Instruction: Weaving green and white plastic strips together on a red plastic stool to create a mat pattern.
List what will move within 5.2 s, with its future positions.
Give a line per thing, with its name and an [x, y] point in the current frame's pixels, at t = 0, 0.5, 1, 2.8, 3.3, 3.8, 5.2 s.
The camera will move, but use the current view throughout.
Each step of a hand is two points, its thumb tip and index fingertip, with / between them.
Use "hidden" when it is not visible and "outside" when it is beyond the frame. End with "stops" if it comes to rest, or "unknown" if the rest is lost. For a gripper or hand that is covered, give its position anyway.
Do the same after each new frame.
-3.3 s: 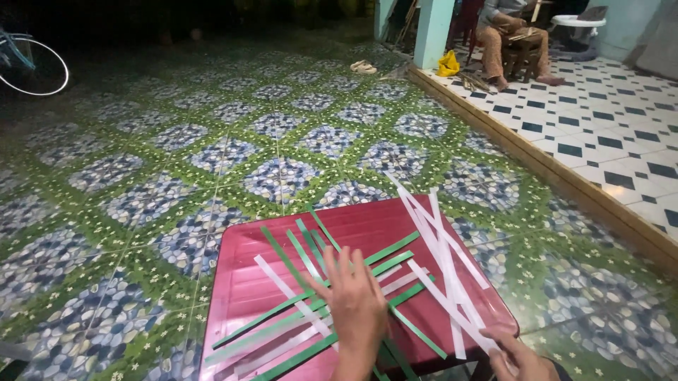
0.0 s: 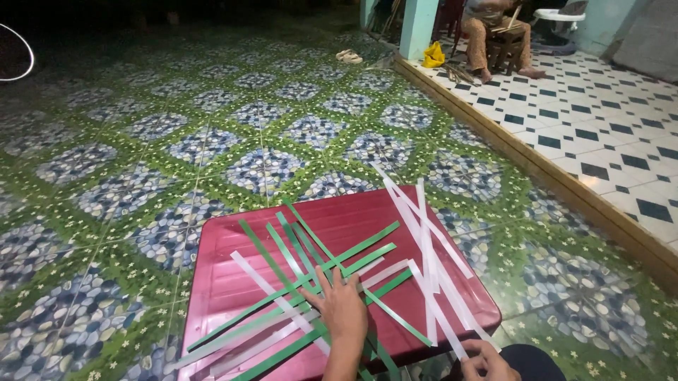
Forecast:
green and white woven strip mat: [312, 298] [302, 298] [287, 307] [290, 310] [286, 304] stops
white plastic strip: [442, 320] [432, 321] [402, 333] hidden hidden [381, 330] [373, 328]
left hand: [347, 297]/[360, 284] [326, 306]/[343, 276] [311, 316]/[329, 285] [368, 297]/[360, 292] [358, 282]/[357, 293] [353, 280]/[357, 291] [342, 299]/[342, 284]
right hand: [465, 359]/[461, 351] [460, 364]/[452, 348] [427, 372]/[424, 352] unknown

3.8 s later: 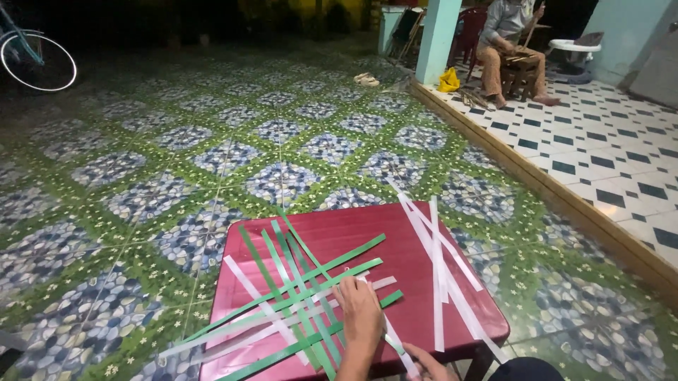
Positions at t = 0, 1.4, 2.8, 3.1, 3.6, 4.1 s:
green and white woven strip mat: [305, 303] [300, 305] [294, 313] stops
left hand: [367, 284]/[371, 295] [356, 302]/[357, 288] [350, 300]/[335, 286] [355, 302]/[336, 287] [348, 295]/[335, 289] [341, 297]/[332, 287]
right hand: [407, 371]/[402, 343] [358, 275]/[362, 272] [348, 277]/[346, 282] [345, 279]/[349, 283] [349, 282]/[349, 277] [343, 281]/[347, 282]

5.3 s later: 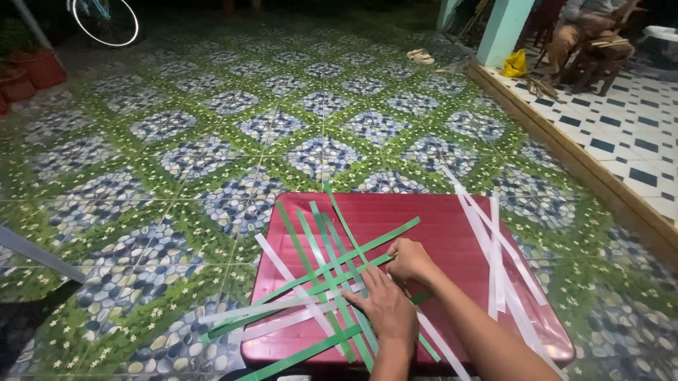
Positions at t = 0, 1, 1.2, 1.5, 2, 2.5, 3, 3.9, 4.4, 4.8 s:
white plastic strip: [425, 322] [428, 309] [429, 309] [426, 304] [425, 299] [429, 297] [425, 295] [401, 300] [383, 288] [382, 286]
left hand: [389, 289]/[379, 276] [395, 289]/[379, 273] [394, 288]/[377, 273] [396, 284]/[381, 271] [396, 274]/[379, 255] [388, 266]/[366, 249] [371, 273]/[359, 251] [347, 287]/[344, 254] stops
right hand: [396, 268]/[395, 260] [386, 266]/[395, 251] [386, 249]/[390, 243] [388, 247]/[390, 243] [381, 249]/[377, 234] [382, 246]/[380, 240] [427, 295]/[423, 279] [427, 338]/[422, 317] [398, 315]/[396, 303] [383, 297]/[383, 283]

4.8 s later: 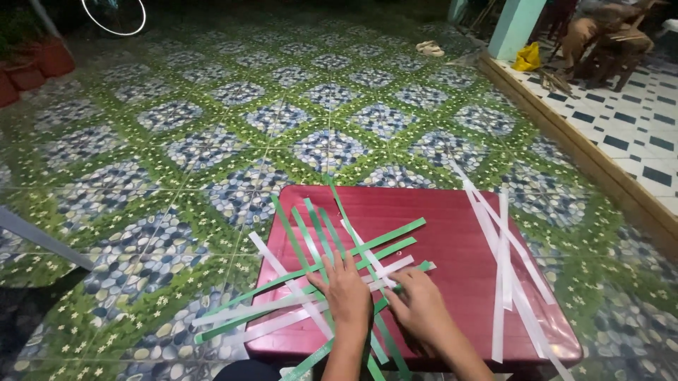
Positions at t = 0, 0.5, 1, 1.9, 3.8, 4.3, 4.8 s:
left hand: [350, 281]/[346, 252] [323, 257]/[319, 237] [318, 298]/[300, 272] [303, 296]/[299, 273] [290, 303]/[279, 277] [290, 304]/[282, 277] [292, 306]/[286, 277]
right hand: [387, 292]/[386, 277] [369, 317]/[359, 288] [367, 305]/[363, 286] [325, 361]/[333, 341] unknown

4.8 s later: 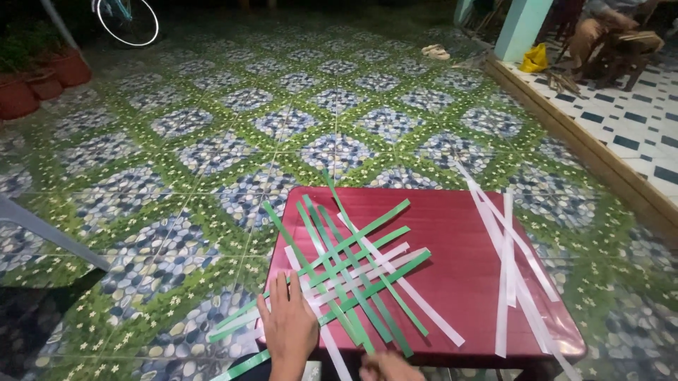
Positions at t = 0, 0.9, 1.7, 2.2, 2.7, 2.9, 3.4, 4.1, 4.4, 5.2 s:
right hand: [362, 376]/[359, 368] [356, 366]/[360, 353] [364, 354]/[375, 366] [366, 361]/[386, 375] [365, 369]/[364, 363] [364, 338]/[375, 320] [367, 343]/[364, 328] [373, 354]/[369, 332] [373, 361]/[369, 337] [384, 369]/[388, 342]

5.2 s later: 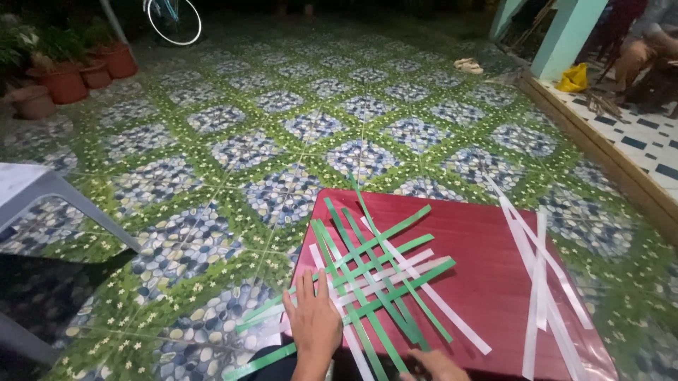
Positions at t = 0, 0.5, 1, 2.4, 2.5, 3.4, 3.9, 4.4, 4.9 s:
right hand: [402, 379]/[407, 352] [398, 326]/[394, 314] [400, 352]/[399, 332] [377, 286]/[398, 272] [367, 286]/[395, 267] [376, 303]/[363, 283] [350, 273]/[357, 248] [354, 269]/[358, 253] [356, 270]/[363, 261]

